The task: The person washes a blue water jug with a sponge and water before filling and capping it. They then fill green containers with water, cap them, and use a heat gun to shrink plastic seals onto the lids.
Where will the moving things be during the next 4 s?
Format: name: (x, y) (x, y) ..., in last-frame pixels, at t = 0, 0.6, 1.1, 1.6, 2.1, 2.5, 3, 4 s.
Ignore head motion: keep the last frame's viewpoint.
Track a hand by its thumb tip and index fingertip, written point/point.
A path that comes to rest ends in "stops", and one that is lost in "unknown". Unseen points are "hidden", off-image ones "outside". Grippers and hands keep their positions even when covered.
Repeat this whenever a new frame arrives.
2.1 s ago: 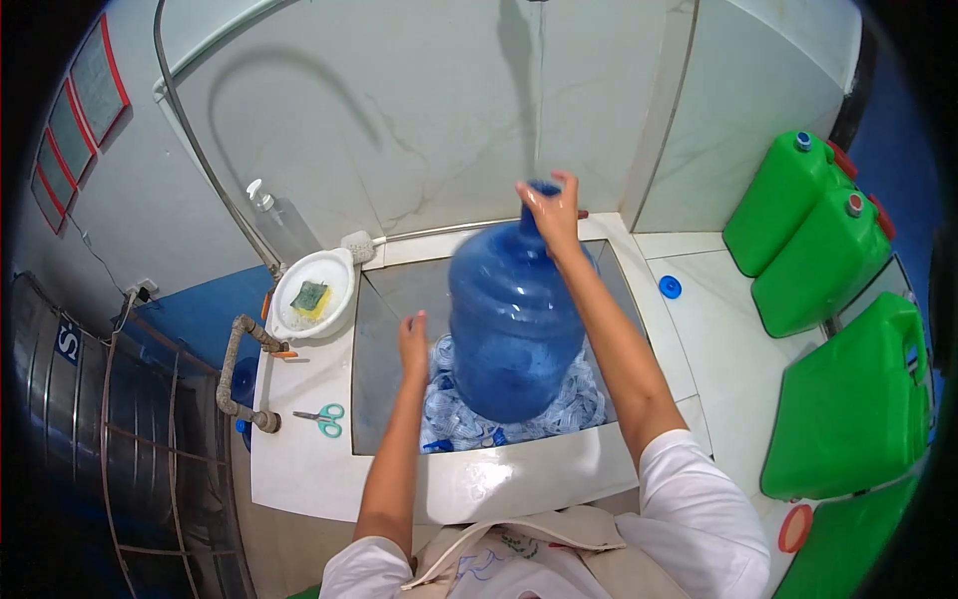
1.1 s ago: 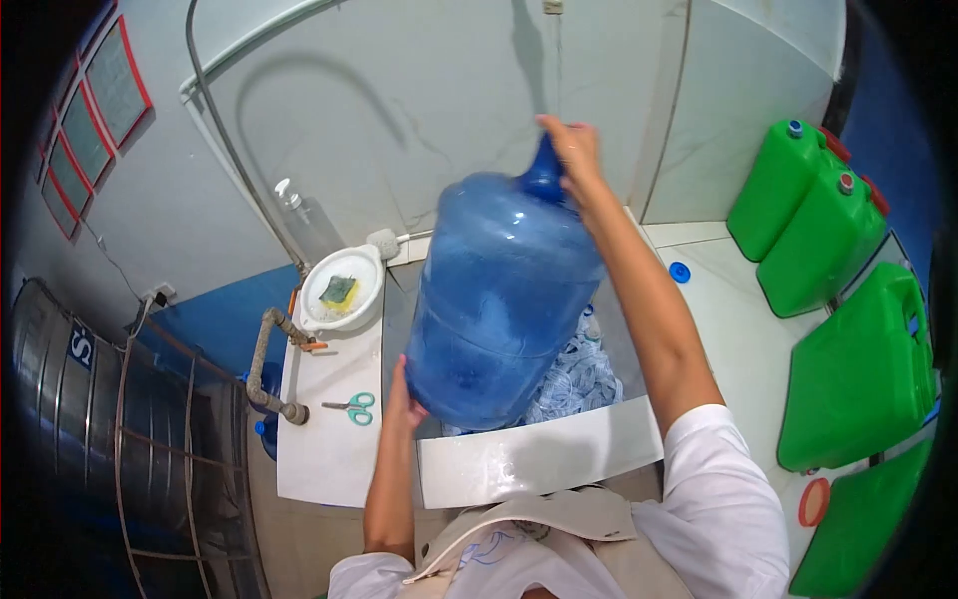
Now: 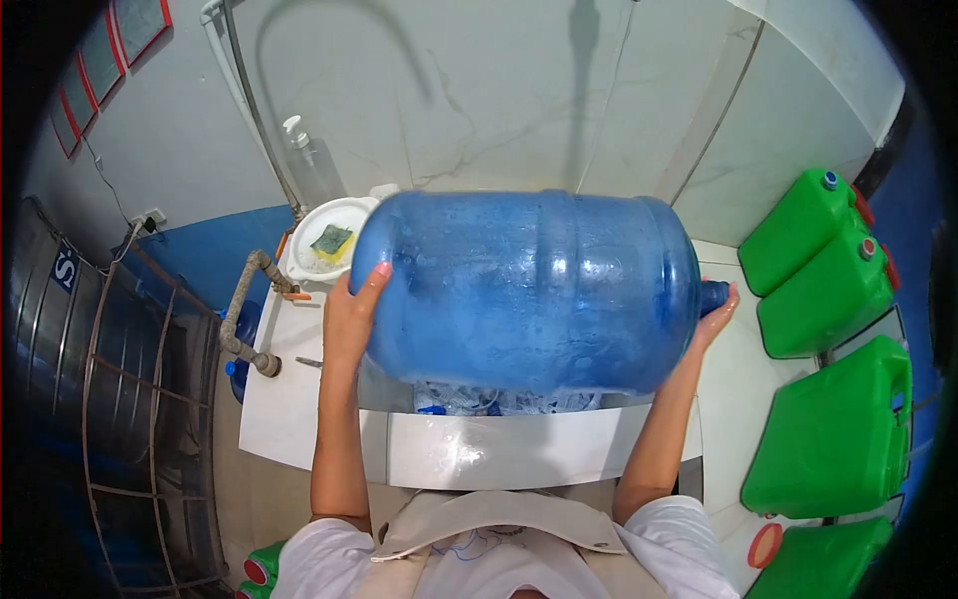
large translucent blue water jug: (527, 291) (527, 301) (531, 307) (515, 298) (517, 307) (522, 312) (508, 277) (451, 272)
left hand: (386, 261)/(383, 275) (388, 267)/(383, 284) (399, 260)/(375, 274) (411, 266)/(367, 269) (413, 282)/(355, 267) (364, 283)/(373, 285) (287, 294)/(317, 279) (243, 289)/(286, 273)
right hand: (721, 274)/(705, 277) (737, 269)/(716, 271) (729, 276)/(705, 283) (691, 282)/(670, 293) (700, 290)/(679, 296) (698, 271)/(688, 277) (699, 235)/(681, 229) (633, 221)/(619, 222)

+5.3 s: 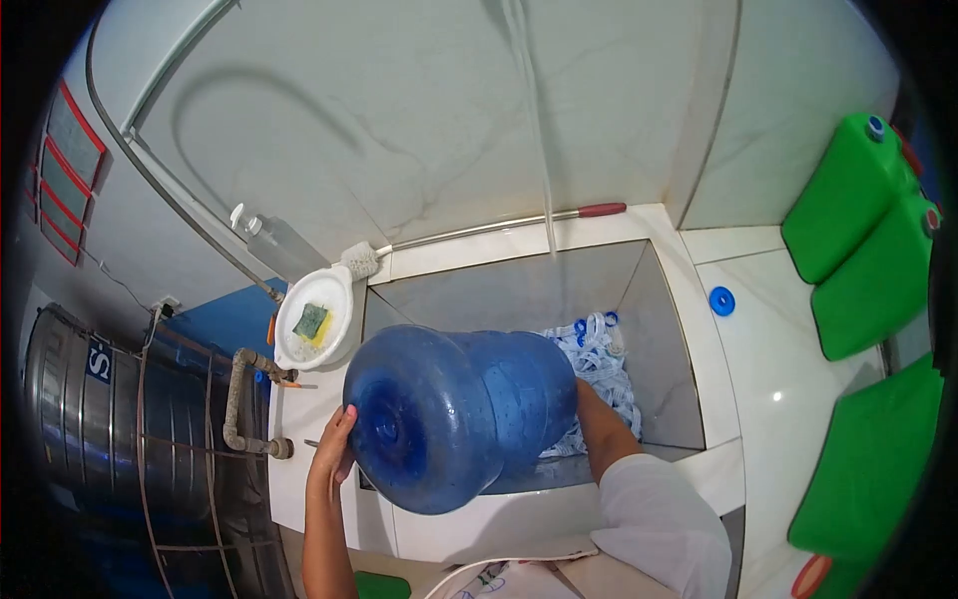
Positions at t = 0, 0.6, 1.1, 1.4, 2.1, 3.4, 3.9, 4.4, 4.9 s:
large translucent blue water jug: (461, 412) (487, 392) (518, 363) (532, 356) (510, 386) (538, 367) (522, 360) (512, 364) (514, 370)
left hand: (351, 401)/(366, 398) (416, 385)/(404, 390) (492, 336)/(453, 308) (532, 306)/(517, 273) (491, 356)/(486, 326) (577, 318)/(565, 278) (550, 299)/(529, 272) (521, 299)/(494, 278) (516, 310)/(490, 285)
right hand: (556, 350)/(538, 361) (575, 364)/(565, 380) (532, 249)/(525, 263) (527, 257)/(520, 265) (508, 297)/(517, 286) (540, 265)/(532, 268) (535, 265)/(525, 271) (546, 268)/(537, 270) (533, 251)/(529, 258)

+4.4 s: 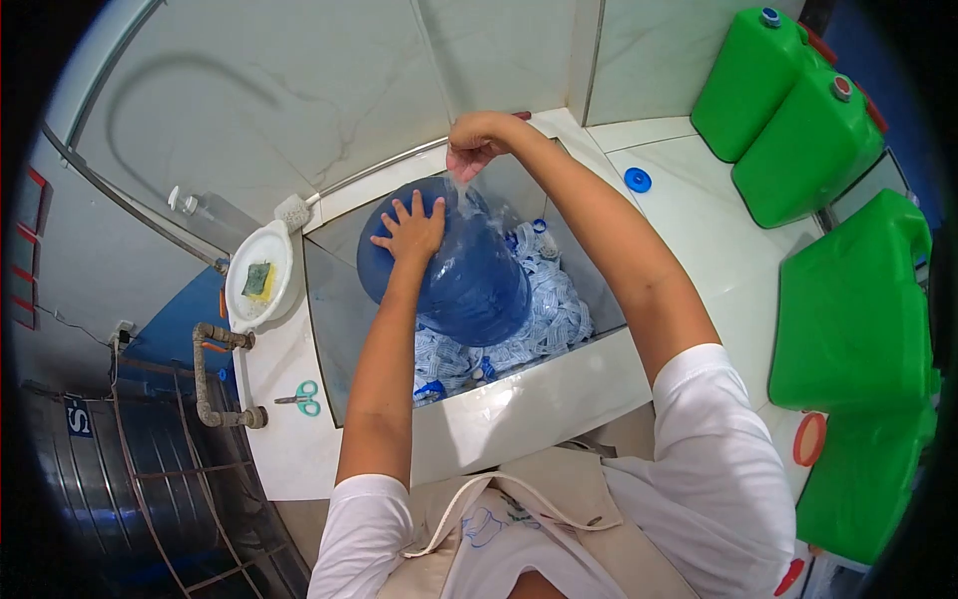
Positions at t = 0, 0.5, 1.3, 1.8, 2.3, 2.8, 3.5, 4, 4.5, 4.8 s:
large translucent blue water jug: (446, 262) (450, 267) (461, 255) (463, 257) (467, 251) (465, 273) (499, 285) (473, 278) (472, 278) (462, 281)
left hand: (442, 199)/(415, 189) (438, 209)/(412, 196) (475, 193)/(445, 176) (482, 226)/(462, 191) (485, 201)/(457, 180) (440, 252)/(415, 223) (438, 263)/(435, 257) (406, 247)/(409, 245) (408, 248)/(411, 244) (395, 255)/(401, 250)
right hand: (456, 160)/(449, 164) (442, 148)/(440, 155) (442, 144)/(434, 151) (435, 145)/(432, 154) (435, 145)/(433, 152) (436, 149)/(430, 157) (556, 242)/(571, 220) (533, 220)/(556, 198) (532, 219)/(553, 201) (515, 224)/(540, 207)

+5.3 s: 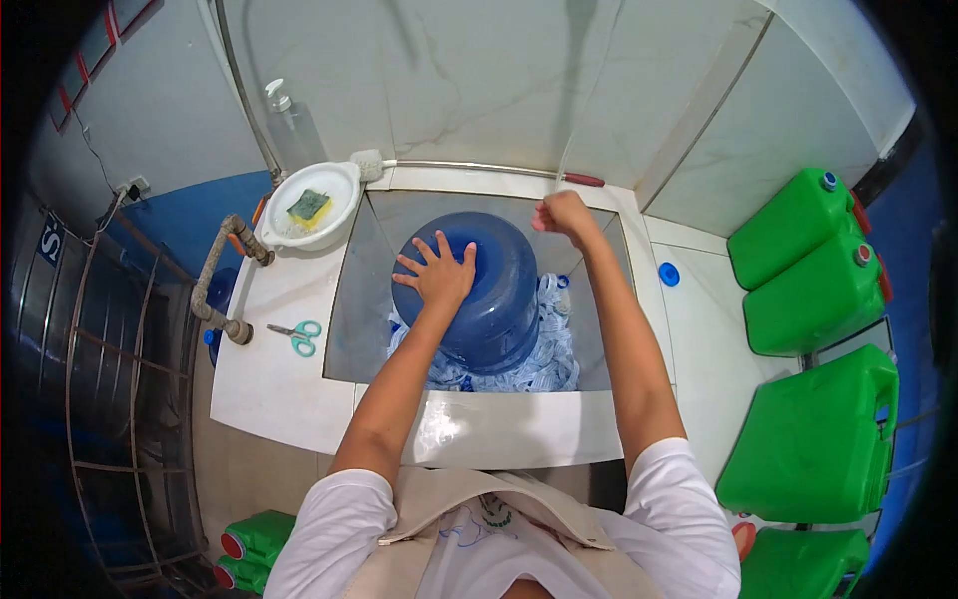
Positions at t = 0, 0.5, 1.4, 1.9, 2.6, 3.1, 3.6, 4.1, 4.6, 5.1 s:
large translucent blue water jug: (470, 291) (494, 273) hidden hidden (512, 276) (515, 280) (521, 299) (521, 307) (510, 316) (612, 219)
left hand: (469, 242)/(435, 229) (540, 218)/(515, 196) unknown
right hand: (543, 196)/(536, 206) (539, 185)/(533, 190) (544, 188)/(534, 190) (547, 189)/(536, 196) (545, 181)/(537, 184) (540, 165)/(535, 169) (554, 293)/(572, 265) (518, 309)/(531, 277) (566, 309)/(580, 311) (670, 270)/(683, 249)

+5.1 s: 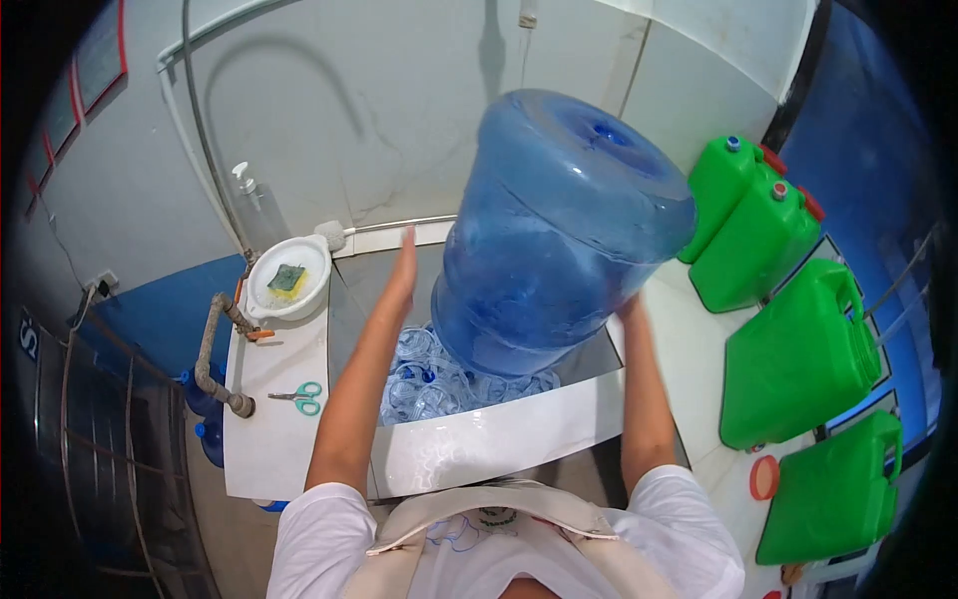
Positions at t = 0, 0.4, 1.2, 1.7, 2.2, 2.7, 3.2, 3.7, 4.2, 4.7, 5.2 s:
large translucent blue water jug: (551, 232) (570, 252) (463, 302) (468, 326) (491, 317) (526, 321) (543, 320) (532, 318) (517, 325) (468, 344) (419, 385)
small blue jug cap: hidden hidden (614, 270) (520, 257) (515, 271) (542, 300) (543, 296) (538, 303) (536, 311) (424, 330) (358, 328)
left hand: (411, 223)/(423, 243) (404, 287)/(432, 303) (314, 295)/(321, 289) (436, 311)/(411, 308) (495, 304)/(463, 286) (554, 318)/(536, 287) (542, 298)/(538, 291) (539, 292)/(542, 295) (529, 291)/(528, 298) (412, 328)/(401, 322) (390, 309)/(354, 298)
right hand: (609, 257)/(616, 239) (575, 289)/(569, 278) (612, 270)/(622, 257) (523, 244)/(526, 244) (514, 263)/(509, 261) (549, 285)/(543, 280) (548, 284)/(548, 274) (546, 271)/(539, 271) (537, 274)/(522, 271) (489, 302)/(475, 300) (543, 325)/(533, 315)

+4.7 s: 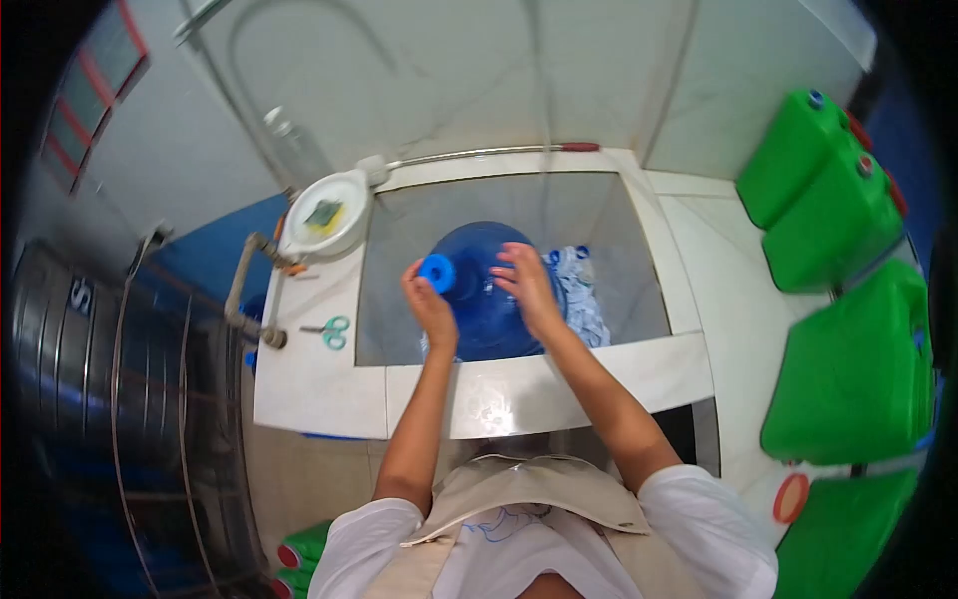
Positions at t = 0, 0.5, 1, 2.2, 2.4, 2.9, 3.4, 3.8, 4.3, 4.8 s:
large translucent blue water jug: (488, 291) (405, 336) (154, 507) (259, 437) (262, 439) (248, 486) hidden hidden hidden hidden
small blue jug cap: (436, 273) (318, 295) hidden (247, 440) (249, 442) (228, 479) hidden hidden hidden hidden
left hand: (426, 270)/(420, 261) (390, 250)/(357, 238) unknown
right hand: (516, 245)/(504, 241) (565, 279)/(560, 265) (206, 465)/(202, 437) (286, 424)/(291, 425) (278, 425)/(284, 423) (302, 492)/(302, 489) (556, 583)/(550, 575) (686, 593)/(682, 583) outside (791, 558)/(782, 556)

